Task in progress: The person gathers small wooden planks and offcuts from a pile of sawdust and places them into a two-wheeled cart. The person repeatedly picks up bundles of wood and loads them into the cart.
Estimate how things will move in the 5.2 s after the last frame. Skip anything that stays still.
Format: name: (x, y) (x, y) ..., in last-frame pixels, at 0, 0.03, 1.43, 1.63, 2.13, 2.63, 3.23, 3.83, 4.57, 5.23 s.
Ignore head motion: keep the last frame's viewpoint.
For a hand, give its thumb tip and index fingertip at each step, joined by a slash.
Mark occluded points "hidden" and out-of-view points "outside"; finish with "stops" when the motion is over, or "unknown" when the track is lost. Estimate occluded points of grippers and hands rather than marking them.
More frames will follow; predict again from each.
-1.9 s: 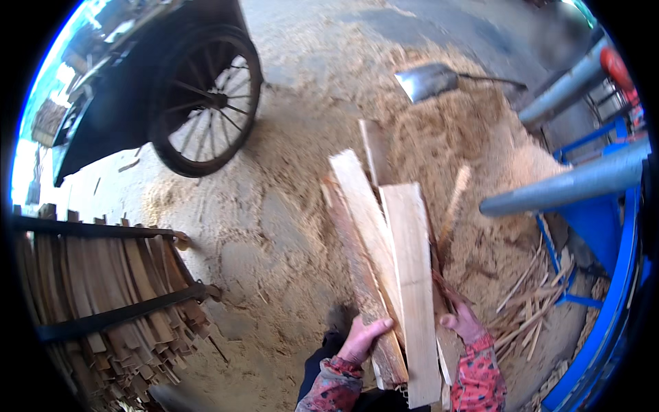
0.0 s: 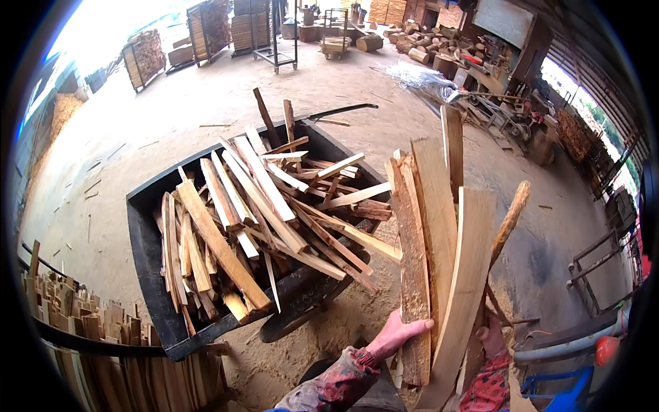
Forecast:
bundle of wooden planks: (441, 263) (443, 245) (327, 172) (327, 172) (327, 172) (327, 172) (327, 172) (327, 172) hidden hidden
wide flat plank: (463, 294) (465, 273) (335, 203) (335, 203) (335, 203) (334, 203) (283, 172) (286, 225) hidden hidden
left hand: (433, 313)/(430, 302) (435, 303)/(432, 292) (316, 326)/(309, 323) (318, 333)/(312, 329) (304, 374)/(301, 372) (303, 391)/(299, 390) (329, 370)/(321, 371) (375, 397)/(374, 396) outside unknown
right hand: (481, 323)/(482, 293) (484, 312)/(485, 284) (353, 174)/(354, 162) (368, 176)/(374, 165) (400, 236)/(404, 229) (392, 248)/(399, 243) (342, 213)/(337, 193) (304, 245)/(290, 234) outside/(248, 410) outside

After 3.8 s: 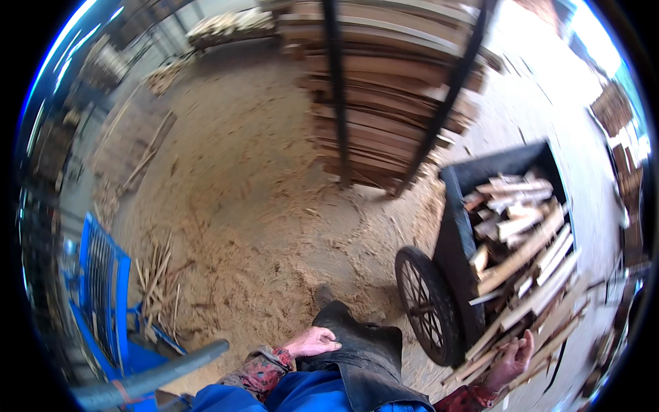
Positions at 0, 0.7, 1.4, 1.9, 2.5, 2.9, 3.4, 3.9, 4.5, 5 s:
left hand: (338, 346)/(332, 341) (215, 223)/(217, 205) (140, 210)/(135, 202) (64, 159)/(53, 157) (69, 121)/(54, 125) (66, 139)/(53, 141) (63, 149)/(51, 150) unknown
right hand: (516, 340)/(527, 331) (369, 232)/(369, 225) (285, 173)/(287, 169) (305, 181)/(308, 180) (249, 118)/(253, 119) (240, 132)/(246, 134) (207, 137)/(214, 138) (195, 126)/(200, 127) (163, 133)/(166, 134) (169, 132)/(171, 132)

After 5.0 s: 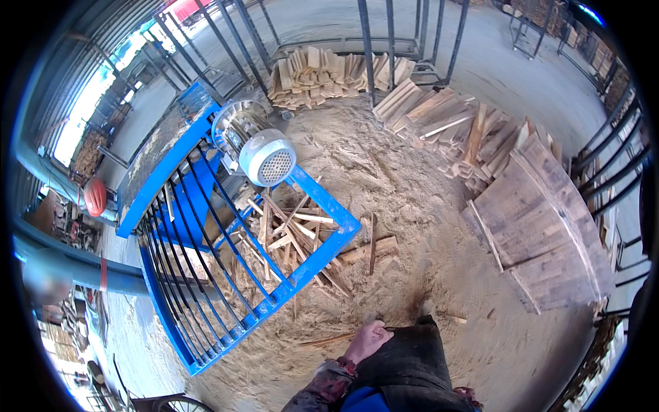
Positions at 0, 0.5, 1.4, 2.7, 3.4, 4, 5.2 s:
left hand: (392, 336)/(385, 327) (389, 328)/(383, 328) (408, 280)/(404, 285) (454, 194)/(453, 198) (461, 172)/(462, 176) (441, 230)/(444, 228) (376, 321)/(377, 328)
right hand: (456, 389)/(456, 387) (500, 281)/(500, 282) (477, 204)/(476, 206) (370, 158)/(369, 159) (375, 166)/(373, 166) (374, 218)/(372, 217) (325, 268)/(320, 270)

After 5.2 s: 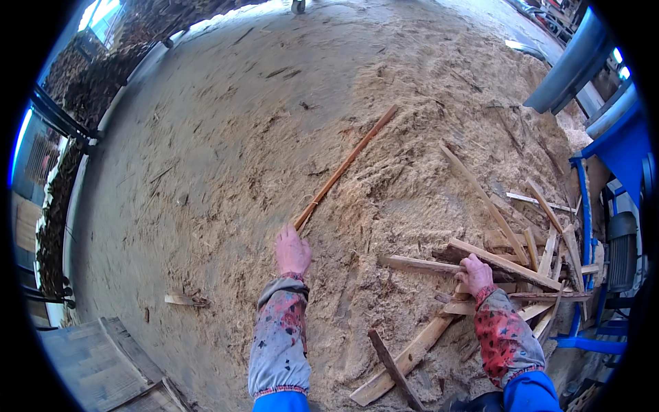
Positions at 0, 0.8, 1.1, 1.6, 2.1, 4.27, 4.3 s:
long thin reddish stick: (345, 167) (356, 223) (368, 312) (360, 330) (362, 315) (394, 327) (394, 327)
short dark stick: (395, 369) (395, 369) (395, 369) (394, 364) (404, 332) stops
long pale wood slat: (535, 310) (535, 310) (535, 310) (535, 310) (535, 310) (476, 333) (467, 331)
bark-covered wood offcut: (546, 296) (546, 296) (546, 296) (546, 296) (548, 297) (521, 295) (519, 294)
left hand: (304, 242)/(292, 229) (344, 308)/(338, 294) (392, 401)/(387, 393) (420, 382)/(403, 388) (409, 361)/(413, 363) (437, 350)/(432, 339) (421, 346)/(416, 336)
right hand: (456, 278)/(462, 267) (456, 274)/(462, 266) (452, 273)/(458, 263) (465, 300)/(470, 281) (479, 312)/(478, 295) (534, 335)/(540, 324) (533, 335)/(538, 323)

